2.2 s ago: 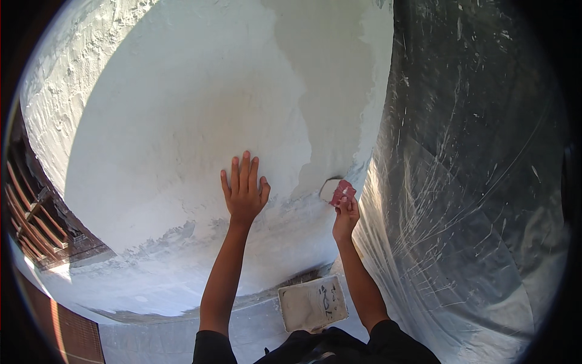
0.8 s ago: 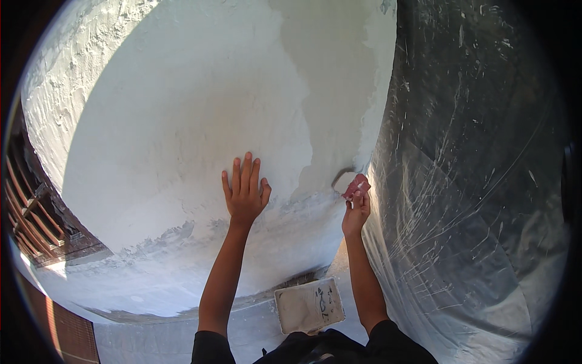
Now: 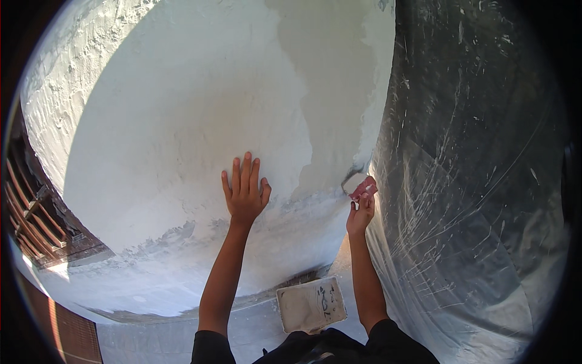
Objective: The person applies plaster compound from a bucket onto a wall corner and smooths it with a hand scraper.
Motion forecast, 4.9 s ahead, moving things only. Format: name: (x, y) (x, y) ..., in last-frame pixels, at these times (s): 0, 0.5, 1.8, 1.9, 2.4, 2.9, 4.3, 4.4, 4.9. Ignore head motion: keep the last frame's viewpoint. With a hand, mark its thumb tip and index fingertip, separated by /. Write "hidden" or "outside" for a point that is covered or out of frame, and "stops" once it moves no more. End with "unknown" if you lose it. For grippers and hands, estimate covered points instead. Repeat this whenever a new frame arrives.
red plaster scraper: (360, 187) (357, 180) (359, 187) (357, 201) (329, 277) (320, 315) (306, 325) (307, 324) (311, 323)
left hand: (259, 179)/(254, 161) (259, 179)/(253, 160) (267, 192)/(263, 170) (267, 202)/(264, 179) (273, 274)/(268, 261) (277, 322)/(272, 315) (284, 334)/(279, 329) stops
right hand: (361, 194)/(362, 190) (360, 187)/(361, 182) (363, 193)/(364, 191) (361, 207)/(361, 204) (336, 277)/(335, 275) (327, 312)/(326, 308) (311, 323)/(308, 320) (313, 322)/(310, 320) (316, 319)/(312, 317)

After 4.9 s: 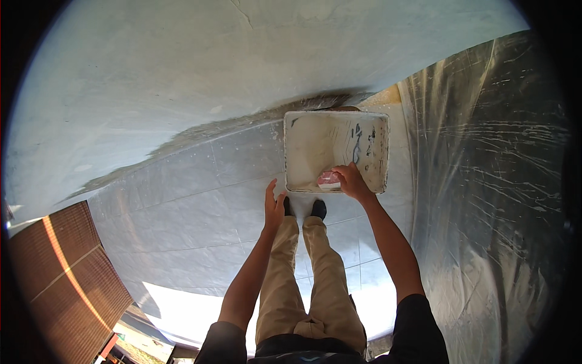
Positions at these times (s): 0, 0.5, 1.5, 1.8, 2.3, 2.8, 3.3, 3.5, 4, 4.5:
red plaster scraper: (328, 179) (317, 176) (515, 55) hidden hidden hidden hidden hidden hidden hidden
right hand: (337, 176)/(332, 171) (322, 169)/(321, 167) (530, 97)/(530, 71) unknown

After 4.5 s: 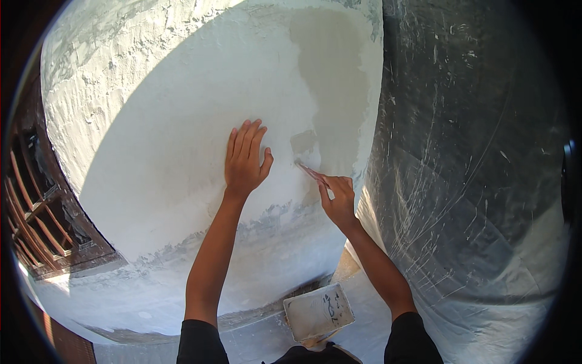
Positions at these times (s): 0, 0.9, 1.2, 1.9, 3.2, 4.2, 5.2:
red plaster scraper: (311, 173) (317, 139) (332, 132) (336, 133) (338, 131) (331, 128) (341, 135)
right hand: (319, 186)/(320, 177) (333, 138)/(331, 131) (341, 135)/(340, 129) (343, 136)/(342, 131) (341, 136)/(340, 131) (334, 132)/(332, 127) (345, 140)/(345, 134)

